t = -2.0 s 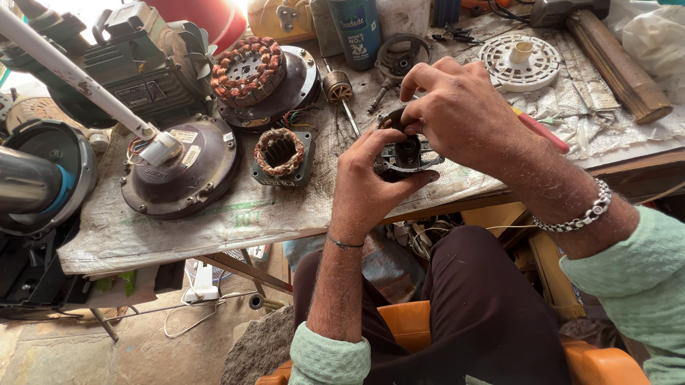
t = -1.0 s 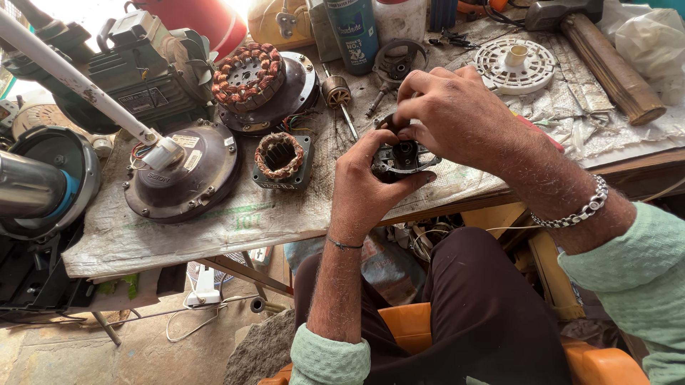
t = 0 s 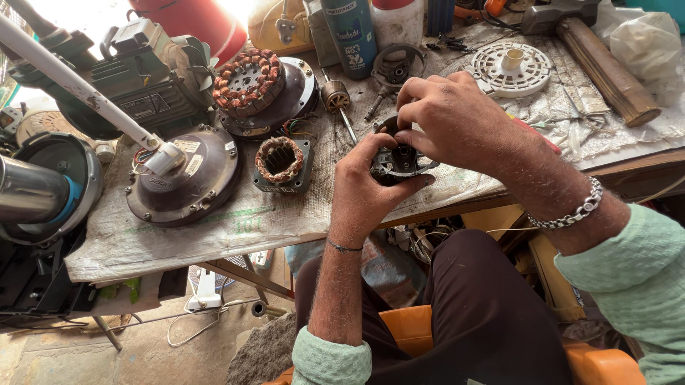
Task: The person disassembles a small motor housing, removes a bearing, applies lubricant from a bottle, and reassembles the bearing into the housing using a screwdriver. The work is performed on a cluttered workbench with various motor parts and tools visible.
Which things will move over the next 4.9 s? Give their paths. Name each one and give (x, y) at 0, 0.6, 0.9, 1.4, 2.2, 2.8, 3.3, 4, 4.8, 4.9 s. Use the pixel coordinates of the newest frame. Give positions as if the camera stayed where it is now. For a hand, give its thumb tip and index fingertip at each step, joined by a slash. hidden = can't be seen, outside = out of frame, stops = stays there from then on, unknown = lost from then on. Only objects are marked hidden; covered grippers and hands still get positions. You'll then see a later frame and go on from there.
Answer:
left hand: (433, 181)/(401, 149) (433, 180)/(401, 150) (433, 179)/(401, 150) (432, 179)/(401, 148) (434, 181)/(402, 146) (434, 179)/(374, 120) (432, 178)/(377, 120) (430, 176)/(374, 117) (430, 177)/(406, 148) (429, 176)/(405, 147)
right hand: (404, 140)/(408, 129) (403, 140)/(404, 130) (402, 139)/(402, 129) (406, 139)/(412, 129) (401, 135)/(405, 130) (423, 151)/(417, 139) (421, 153)/(409, 143) (412, 158)/(403, 146) (403, 137)/(404, 126) (402, 137)/(397, 127)

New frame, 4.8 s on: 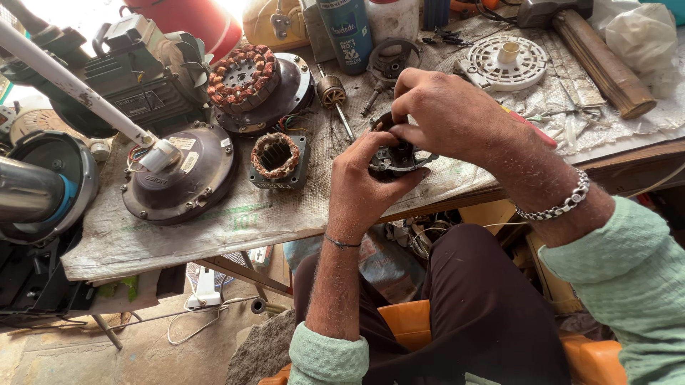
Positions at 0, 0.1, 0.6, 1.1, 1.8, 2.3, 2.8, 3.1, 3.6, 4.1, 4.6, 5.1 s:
round metal motor housing: (396, 149) (397, 148) (398, 147) (397, 146) (397, 142) (390, 135) (384, 131) (387, 123) (391, 127) stops
green-handled screwdriver: hidden hidden hidden hidden hidden (437, 118) (452, 104) (494, 87) (455, 167) stops
left hand: (427, 172)/(402, 143) (426, 171)/(402, 143) (427, 172)/(402, 144) (426, 172)/(402, 142) (427, 168)/(369, 120) (419, 165)/(356, 101) (418, 156)/(358, 101) (420, 149)/(364, 88) (418, 145)/(371, 97) (412, 150)/(376, 103) (409, 152)/(378, 104) (406, 154)/(383, 95)
right hand: (399, 132)/(401, 121) (399, 132)/(394, 122) (399, 134)/(401, 122) (401, 134)/(398, 121) (403, 132)/(399, 121) (438, 114)/(447, 91) (456, 111)/(472, 89) (497, 96)/(540, 84) (453, 174)/(511, 162) (454, 180)/(500, 174) (456, 181)/(500, 177) (456, 173)/(495, 168)

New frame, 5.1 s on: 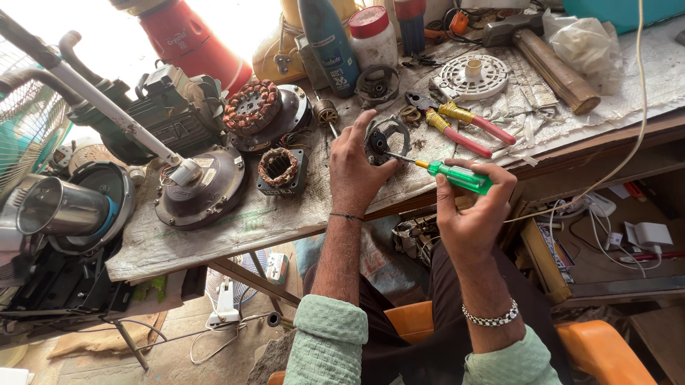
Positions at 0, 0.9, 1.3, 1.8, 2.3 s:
right hand: (440, 175)/(472, 168) (447, 176)/(468, 164) (455, 179)/(481, 161) (446, 177)/(459, 174) (435, 167)/(451, 161)

